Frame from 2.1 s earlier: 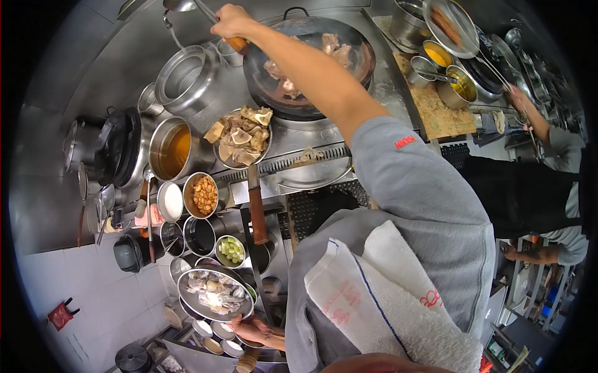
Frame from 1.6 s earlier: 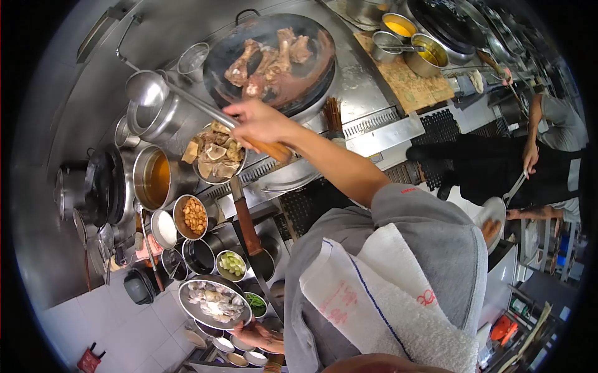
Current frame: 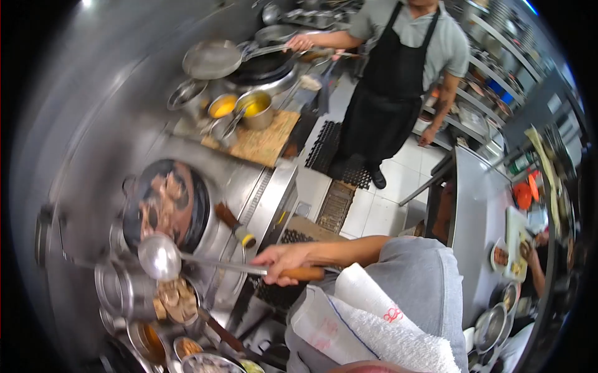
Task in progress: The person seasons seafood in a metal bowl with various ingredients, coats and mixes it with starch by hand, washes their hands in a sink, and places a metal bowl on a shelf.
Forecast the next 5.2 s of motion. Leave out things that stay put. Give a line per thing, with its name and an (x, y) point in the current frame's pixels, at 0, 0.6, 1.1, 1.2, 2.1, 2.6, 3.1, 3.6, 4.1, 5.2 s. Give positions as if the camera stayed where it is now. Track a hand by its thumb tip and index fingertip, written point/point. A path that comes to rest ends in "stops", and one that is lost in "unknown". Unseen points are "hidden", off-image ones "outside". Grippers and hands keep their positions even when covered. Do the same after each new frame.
metal bowl of seafood: (211, 366) outside outside outside outside outside outside outside outside outside
long steel ladle with wooden handle: (221, 265) (256, 187) (255, 183) (255, 183) (248, 186) (198, 174) (108, 250) (110, 282) (119, 257) (84, 247)
left hand: outside/(227, 369) outside outside outside outside outside outside outside outside outside
right hand: (269, 282)/(248, 274) (280, 214)/(272, 200) (277, 222)/(271, 217) (280, 226)/(276, 220) (273, 199)/(273, 195) (223, 203)/(224, 199) (123, 249)/(123, 244) (119, 277)/(117, 274) (123, 255)/(117, 255) (97, 252)/(97, 247)

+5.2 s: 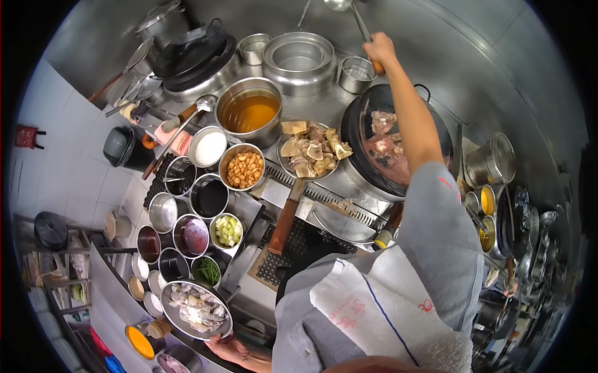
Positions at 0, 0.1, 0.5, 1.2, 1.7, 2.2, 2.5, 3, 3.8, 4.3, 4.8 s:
metal bowl of seafood: (196, 310) (200, 313) (204, 319) (191, 311) (197, 314) (211, 332) (218, 336) (214, 330) (201, 300) (198, 285) (196, 283)
long steel ladle with wooden handle: (360, 22) (349, 20) (355, 64) (448, 219) (430, 193) (225, 200) (222, 222) (228, 230) (222, 228) (224, 251) (219, 244)
left hand: (216, 334)/(202, 326) (221, 336)/(207, 330) (228, 341)/(213, 334) (204, 337)/(195, 324) (208, 337)/(197, 330) (226, 350)/(216, 347) (237, 355)/(229, 352) (231, 349)/(223, 347) (214, 321)/(207, 317) (206, 304)/(203, 302) (207, 303)/(203, 300)
right hand: (366, 47)/(369, 46) (354, 40)/(358, 42) (356, 76)/(359, 72) (426, 243)/(434, 239) (406, 234)/(416, 221) (248, 229)/(242, 210) (252, 246)/(242, 228) (256, 249)/(246, 234) (253, 252)/(241, 237) (267, 278)/(245, 260) (267, 265)/(242, 252)

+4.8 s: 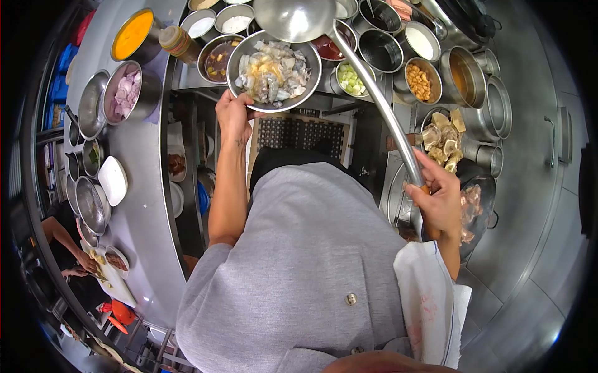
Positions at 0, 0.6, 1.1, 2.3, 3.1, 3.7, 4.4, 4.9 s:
metal bowl of seafood: (274, 72) (263, 79) (273, 76) (332, 161) (404, 277) (367, 337) (369, 353) (356, 368)
long steel ladle with wooden handle: (377, 98) (381, 93) (404, 96) (395, 302) (367, 313) (367, 313) (367, 313) hidden
left hand: (250, 99)/(249, 92) (240, 110)/(239, 103) (249, 104)/(247, 99) (286, 166)/(304, 144) (405, 268)/(414, 264) (366, 337)/(374, 335) (373, 353)/(378, 351) (361, 368)/(365, 367)
right hand: (411, 186)/(414, 149) (395, 144)/(400, 121) (420, 160)/(422, 134) (347, 311)/(368, 309) (335, 296)/(335, 294) (311, 346)/(311, 346) (295, 336)/(293, 335) (296, 331)/(291, 330)

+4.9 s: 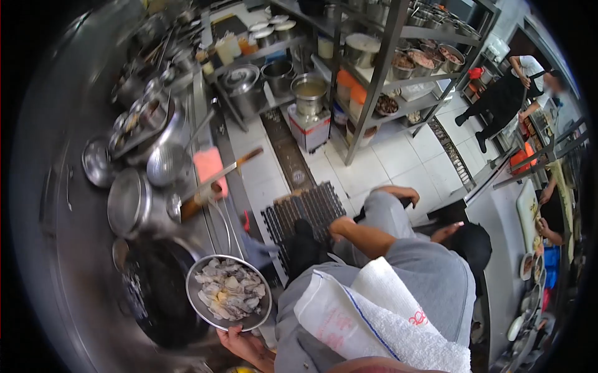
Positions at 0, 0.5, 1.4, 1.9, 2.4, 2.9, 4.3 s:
metal bowl of seafood: (229, 293) (264, 140) (428, 106) (460, 94) (475, 89) (465, 70) hidden
left hand: (237, 325)/(220, 312) (246, 161)/(244, 153) (412, 94)/(416, 92) (454, 87)/(452, 87) (470, 84)/(468, 83) (463, 73)/(462, 71) unknown
right hand: (341, 239)/(347, 237) (352, 172)/(353, 173) (441, 147)/(439, 150) (482, 119)/(482, 121) (494, 108)/(493, 110) (477, 59)/(475, 57) unknown

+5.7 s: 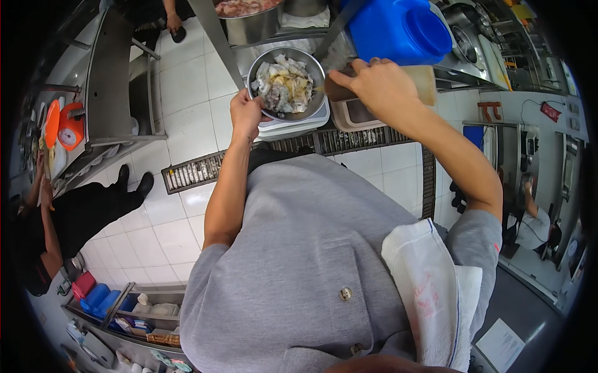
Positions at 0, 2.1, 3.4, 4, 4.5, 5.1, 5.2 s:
metal bowl of seafood: (287, 85) hidden (254, 159) (269, 105) (285, 98) (271, 111) (265, 113)

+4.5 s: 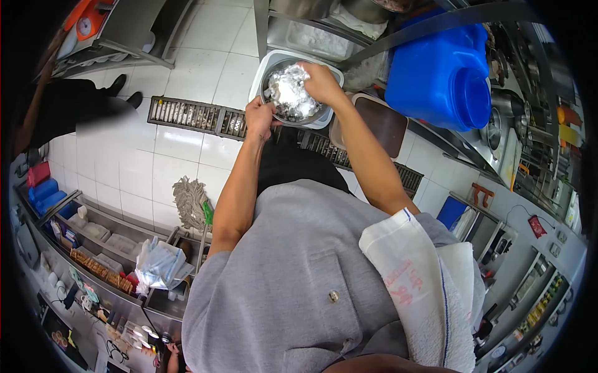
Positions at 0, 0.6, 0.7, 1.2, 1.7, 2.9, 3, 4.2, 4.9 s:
metal bowl of seafood: (293, 91) (274, 96) (266, 96) (254, 98) (258, 94) (290, 133) (296, 136) (359, 192) (385, 187)
left hand: (273, 107)/(274, 103) (257, 117)/(255, 116) (252, 117)/(250, 112) (245, 121)/(243, 117) (246, 120)/(246, 122) (285, 152)/(280, 144) (290, 158)/(287, 151) (355, 209)/(352, 204) (379, 205)/(376, 201)
right hand: (305, 82)/(295, 69) (317, 37)/(312, 40) (305, 41)/(300, 43) (283, 48)/(280, 52) (329, 39)/(319, 43) (291, 131)/(271, 121) (303, 137)/(281, 127) (361, 184)/(344, 172) (386, 189)/(372, 183)

